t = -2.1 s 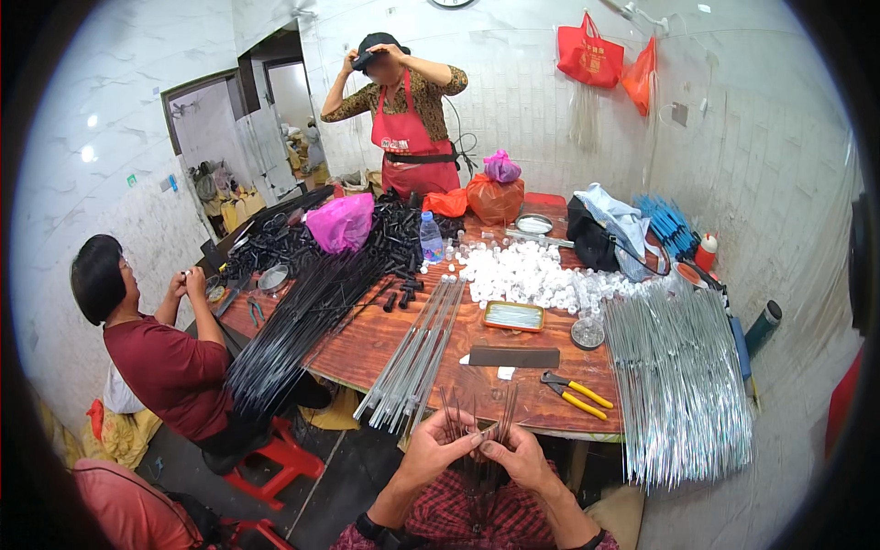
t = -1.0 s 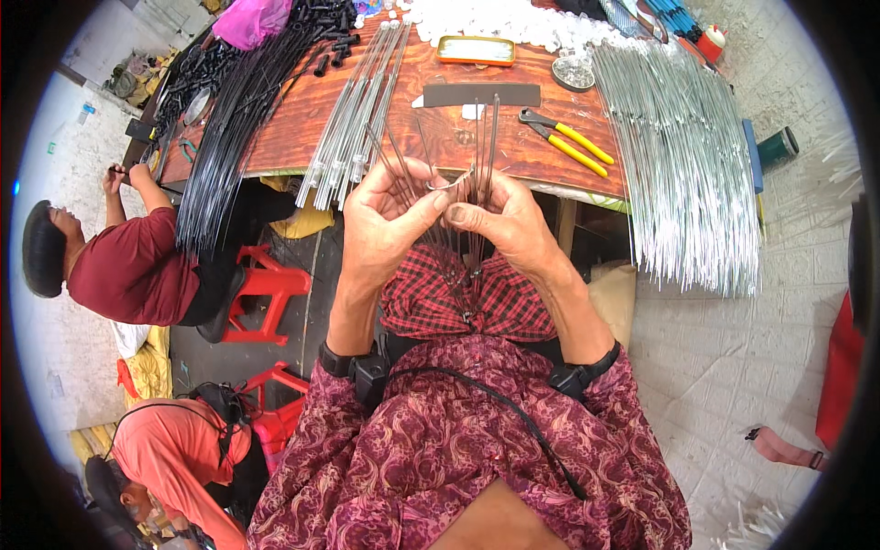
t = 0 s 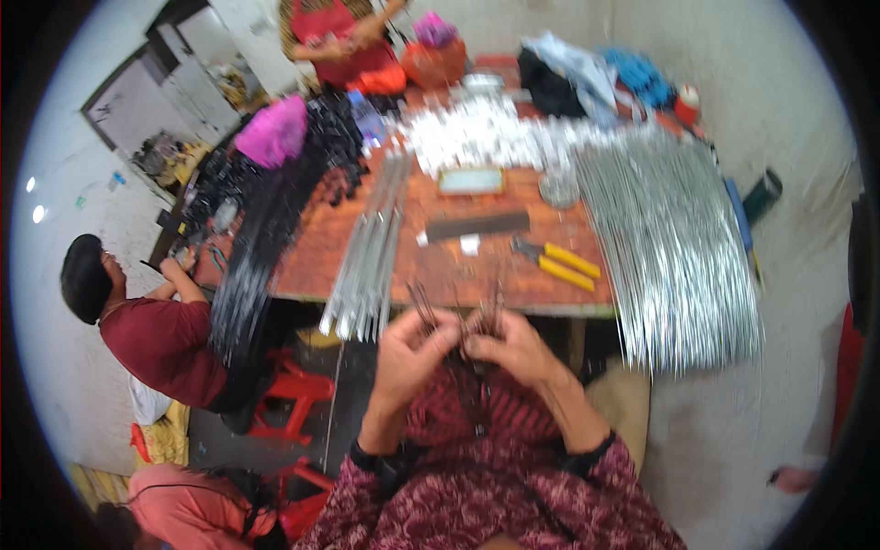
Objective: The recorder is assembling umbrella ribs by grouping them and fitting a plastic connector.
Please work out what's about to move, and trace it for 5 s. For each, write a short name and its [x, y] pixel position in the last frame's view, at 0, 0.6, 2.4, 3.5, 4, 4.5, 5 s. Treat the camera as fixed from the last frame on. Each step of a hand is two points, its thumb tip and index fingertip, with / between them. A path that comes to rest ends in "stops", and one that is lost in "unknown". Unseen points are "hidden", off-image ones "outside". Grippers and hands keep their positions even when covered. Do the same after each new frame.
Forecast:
bundle of dark metal umbrella ribs: [467, 355] [471, 343] [515, 328] [491, 329] [456, 358] [443, 357] [442, 351]
clear plastic connector: hidden hidden hidden [476, 230] [442, 313] [430, 314] [429, 319]
left hand: [453, 332]/[454, 323] [449, 329]/[445, 314] [455, 201]/[470, 187] [472, 223]/[477, 219] [430, 318]/[448, 304] [415, 318]/[429, 297] [410, 322]/[428, 302]
right hand: [468, 344]/[468, 336] [467, 344]/[461, 333] [514, 324]/[501, 322] [491, 334]/[483, 330] [457, 358]/[453, 352] [445, 357]/[438, 349] [444, 352]/[441, 347]

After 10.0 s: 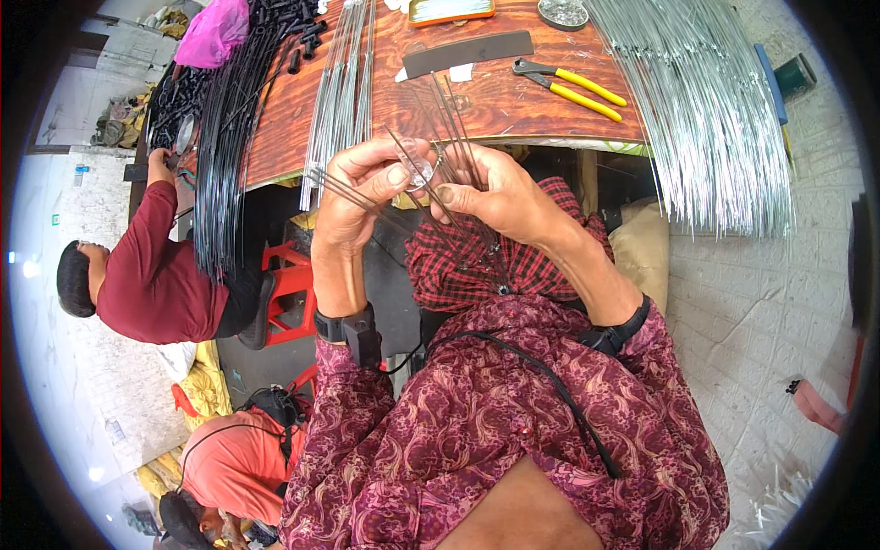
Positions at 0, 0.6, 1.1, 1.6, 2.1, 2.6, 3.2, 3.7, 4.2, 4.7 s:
clear plastic connector: [418, 168] [408, 172] [409, 172] [408, 173] [399, 173] [397, 167] [401, 179] [397, 171] [396, 183] [398, 171]
left hand: [402, 181]/[415, 149] [411, 199]/[417, 150] [409, 188]/[404, 148] [408, 199]/[411, 151] [405, 197]/[401, 159] [405, 190]/[396, 149] [404, 205]/[403, 155] [399, 193]/[392, 153] [395, 213]/[396, 171] [392, 157]/[411, 143]
right hand: [439, 199]/[431, 189] [439, 199]/[431, 184] [434, 206]/[433, 188] [435, 205]/[432, 185] [440, 198]/[431, 196] [431, 199]/[434, 196] [427, 211]/[429, 209] [427, 214]/[434, 202] [422, 225]/[422, 214] [424, 218]/[420, 208]

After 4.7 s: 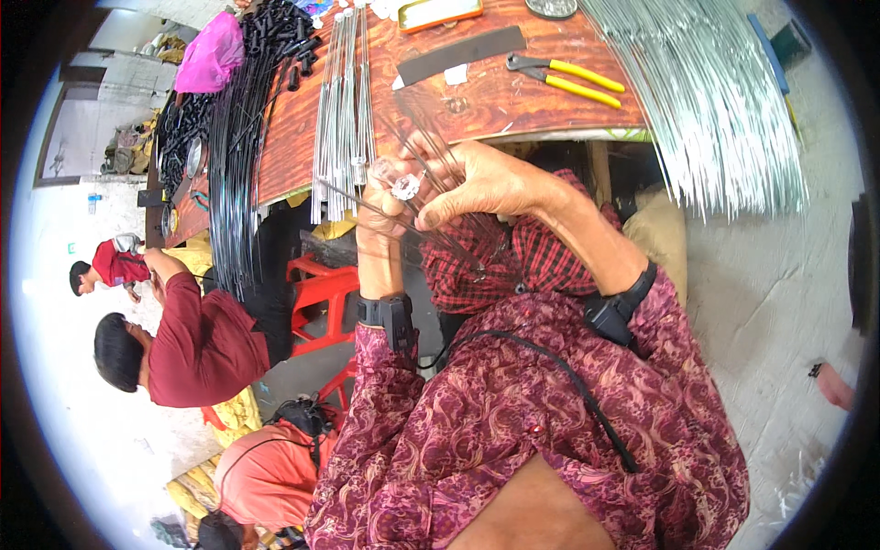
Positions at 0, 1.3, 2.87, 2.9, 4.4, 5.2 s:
clear plastic connector: [399, 181] [412, 167] [418, 160] [416, 160] [411, 170] [413, 173]
left hand: [392, 169]/[409, 153] [418, 192]/[403, 166] stops
right hand: [427, 226]/[423, 216] [451, 191]/[447, 189] [434, 205]/[450, 198] [433, 200]/[451, 194] [441, 190]/[442, 187] [443, 193]/[447, 192]

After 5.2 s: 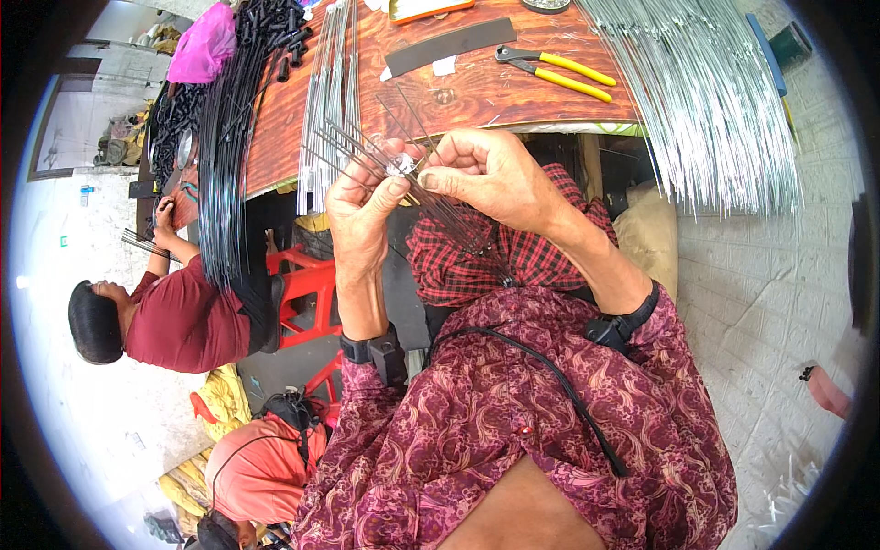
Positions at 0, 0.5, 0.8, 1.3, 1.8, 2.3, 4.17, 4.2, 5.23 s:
bundle of dark metal umbrella ribs: [429, 197] [432, 198] [431, 194] [434, 195] [460, 191] [454, 193] [455, 182] stops
clear plastic connector: [400, 161] [406, 162] [400, 151] [407, 155] [448, 148] [445, 144] [443, 128] stops
left hand: [404, 180]/[392, 143] [412, 183]/[399, 144] [408, 172]/[391, 130] [414, 176]/[395, 141] [454, 171]/[433, 137] [431, 179]/[432, 135] [433, 166]/[424, 128] stops
right hand: [430, 180]/[434, 180] [429, 183]/[438, 182] [428, 180]/[442, 170] [439, 179]/[437, 168] [472, 163]/[463, 164] [472, 162]/[466, 162] [466, 164]/[450, 151] stops

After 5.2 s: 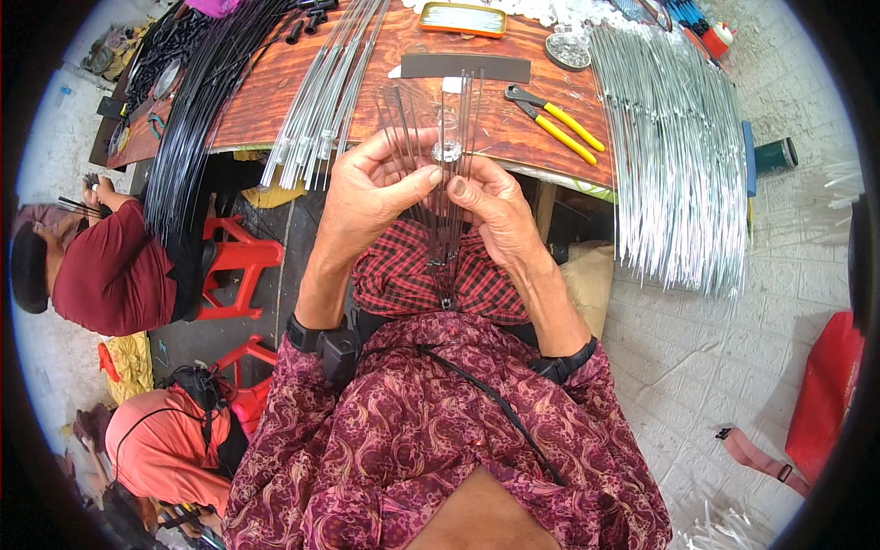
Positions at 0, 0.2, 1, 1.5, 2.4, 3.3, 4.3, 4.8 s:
bundle of dark metal umbrella ribs: [444, 195] [445, 191] [444, 196] [440, 188] [463, 205] [454, 206] stops
clear plastic connector: [448, 142] [448, 136] [449, 141] [444, 139] [470, 163] [454, 146] [467, 148] [465, 148]
left hand: [433, 173]/[431, 137] [435, 167]/[431, 131] [430, 169]/[434, 140] [428, 162]/[428, 122] [463, 180]/[456, 155] [443, 176]/[442, 141] [452, 170]/[455, 147] [449, 179]/[452, 145]
right hand: [455, 184]/[442, 166] [456, 181]/[444, 162] [455, 184]/[445, 166] [449, 177]/[435, 166] [469, 185]/[456, 183] [462, 190]/[445, 172] [468, 192]/[460, 171] [466, 193]/[456, 170]

